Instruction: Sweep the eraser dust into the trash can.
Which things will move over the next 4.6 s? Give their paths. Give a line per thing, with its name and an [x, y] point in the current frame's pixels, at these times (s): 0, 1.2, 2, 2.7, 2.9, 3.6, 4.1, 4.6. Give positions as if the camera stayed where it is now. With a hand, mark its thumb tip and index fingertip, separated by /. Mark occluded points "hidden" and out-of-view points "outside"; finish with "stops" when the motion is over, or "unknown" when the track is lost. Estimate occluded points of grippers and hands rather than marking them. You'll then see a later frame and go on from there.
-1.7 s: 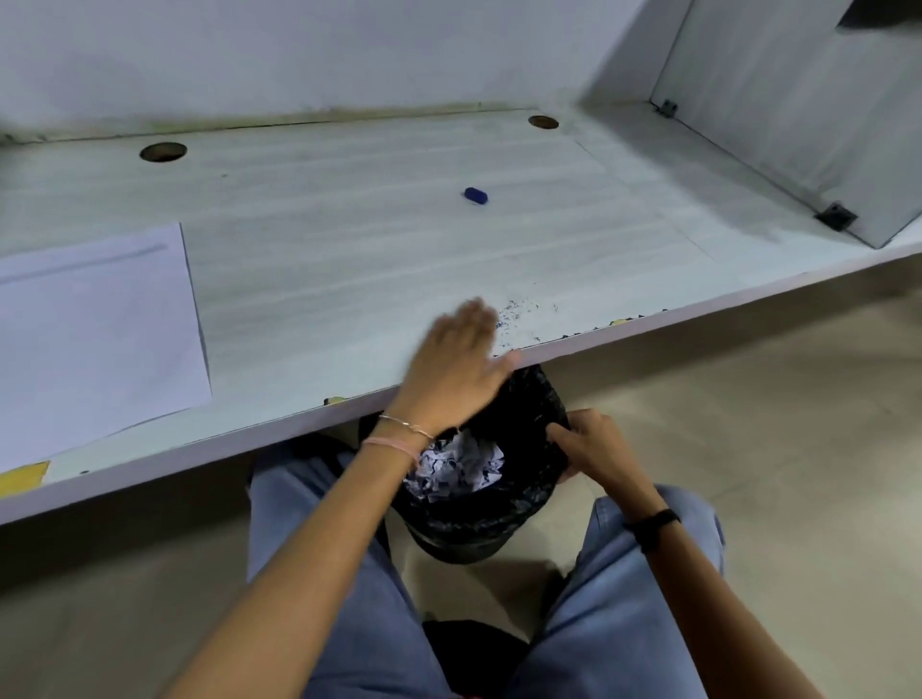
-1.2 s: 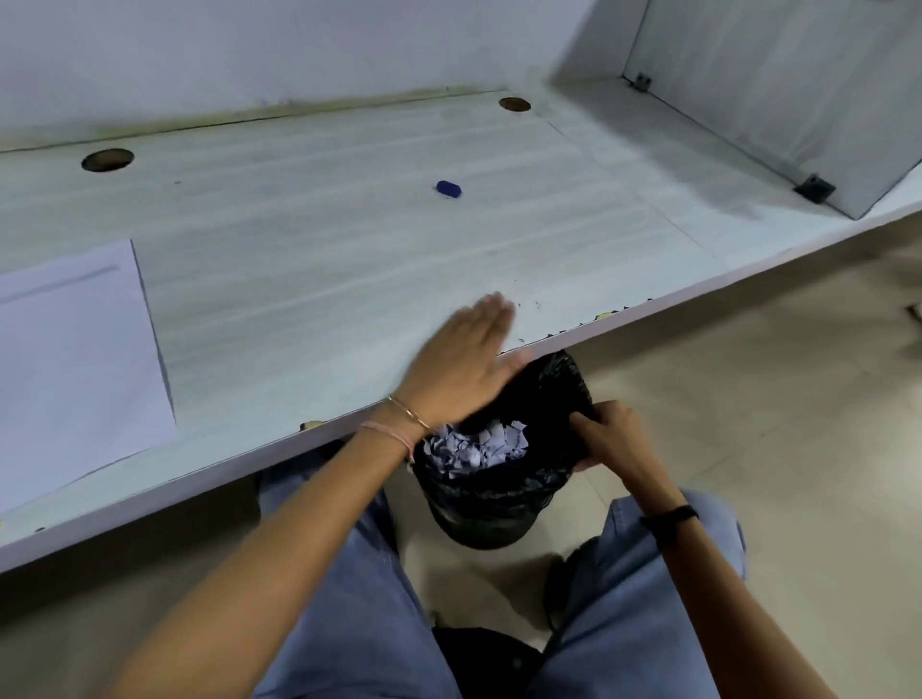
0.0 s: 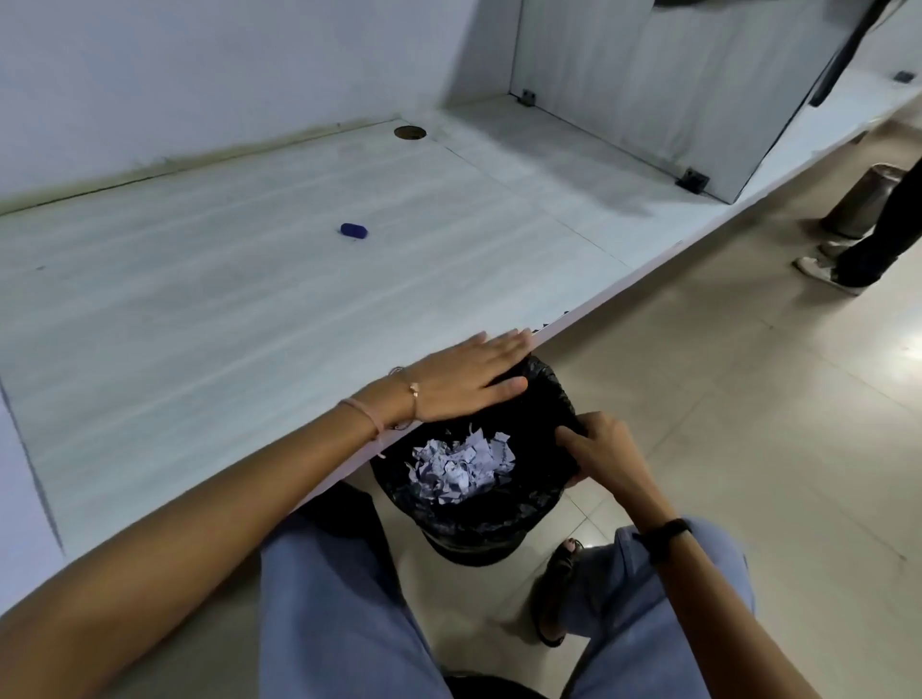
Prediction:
black-lined trash can: [475, 461] [483, 457] [491, 450] [494, 454] [493, 453] [499, 453] [494, 454] [490, 458]
left hand: [526, 380]/[529, 328] [447, 314]/[431, 276] [430, 279]/[417, 247] [458, 277]/[448, 243] [439, 255]/[419, 226] [542, 342]/[550, 309] [567, 398]/[588, 360] [549, 378]/[564, 336]
right hand: [563, 436]/[568, 453] [570, 435]/[581, 452] [577, 430]/[588, 444] [580, 433]/[590, 449] [583, 434]/[592, 450] [586, 434]/[594, 452] [584, 435]/[586, 455] [578, 433]/[585, 449]

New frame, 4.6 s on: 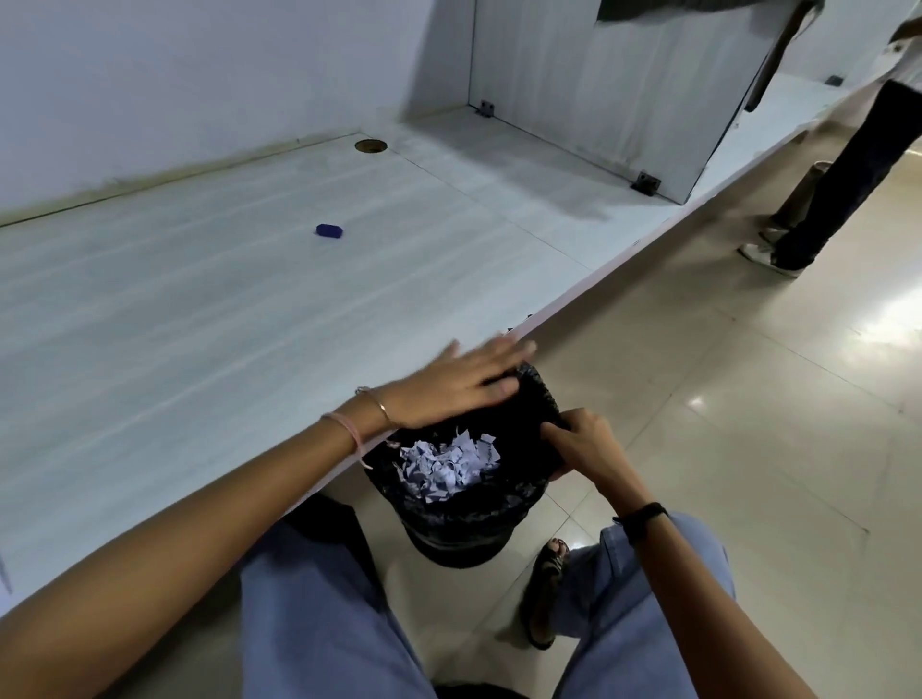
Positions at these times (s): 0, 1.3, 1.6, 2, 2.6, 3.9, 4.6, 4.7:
black-lined trash can: [462, 464] [420, 489] [418, 491] [418, 491] [432, 467] [493, 456] [517, 440] [517, 439]
left hand: [513, 381]/[526, 339] [338, 348]/[318, 310] [201, 320]/[144, 311] [461, 420]/[475, 366] [440, 333]/[431, 299] [500, 353]/[470, 310] [521, 404]/[527, 403] [517, 405]/[522, 403]
right hand: [548, 433]/[555, 448] [497, 440]/[507, 456] [496, 442]/[506, 456] [497, 439]/[504, 456] [511, 429]/[520, 442] [571, 450]/[576, 465] [570, 465]/[565, 470] [562, 466]/[559, 468]

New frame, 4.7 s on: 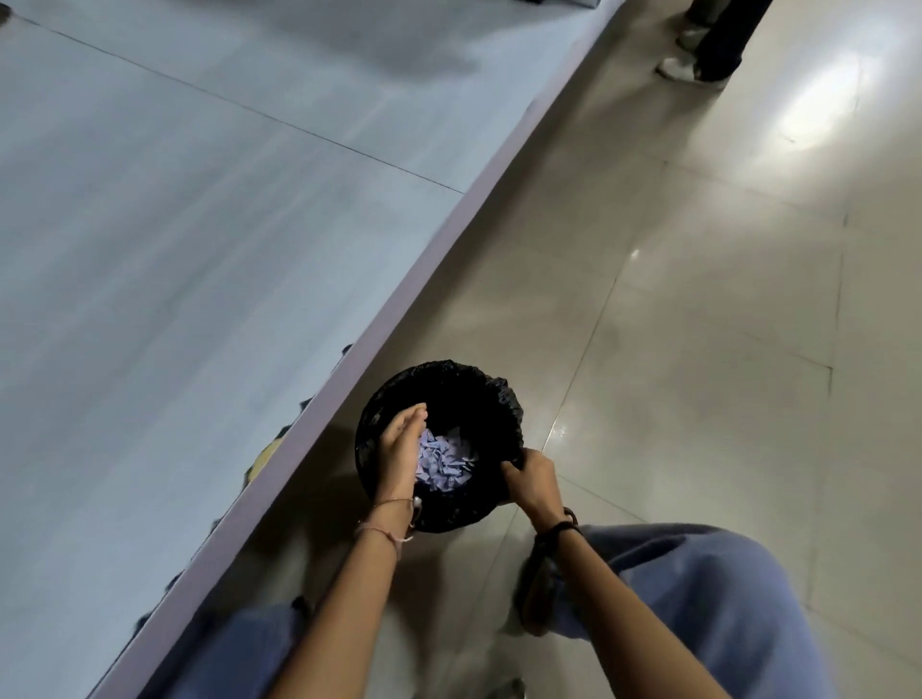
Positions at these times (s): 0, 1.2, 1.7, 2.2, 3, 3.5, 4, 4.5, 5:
black-lined trash can: [441, 445] [432, 420] stops
right hand: [509, 468]/[505, 474] [432, 376]/[425, 365] [493, 359]/[467, 362] [427, 293]/[416, 297] unknown

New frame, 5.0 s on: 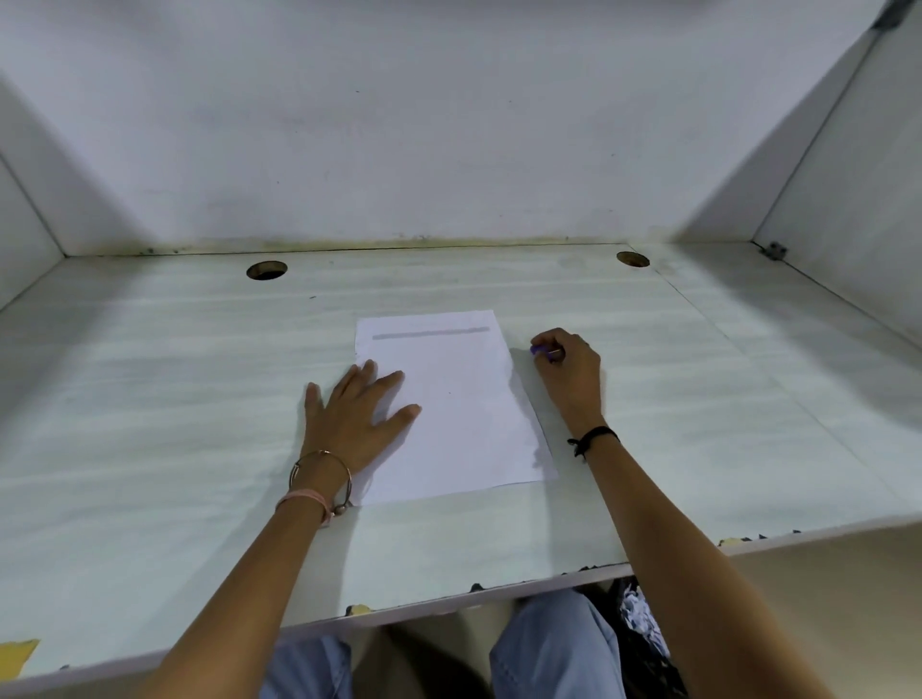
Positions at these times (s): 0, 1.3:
small blue eraser: [545, 350] [531, 366]
left hand: [409, 403]/[398, 369] [370, 400]/[369, 372]
right hand: [547, 359]/[534, 347] [514, 403]/[506, 393]

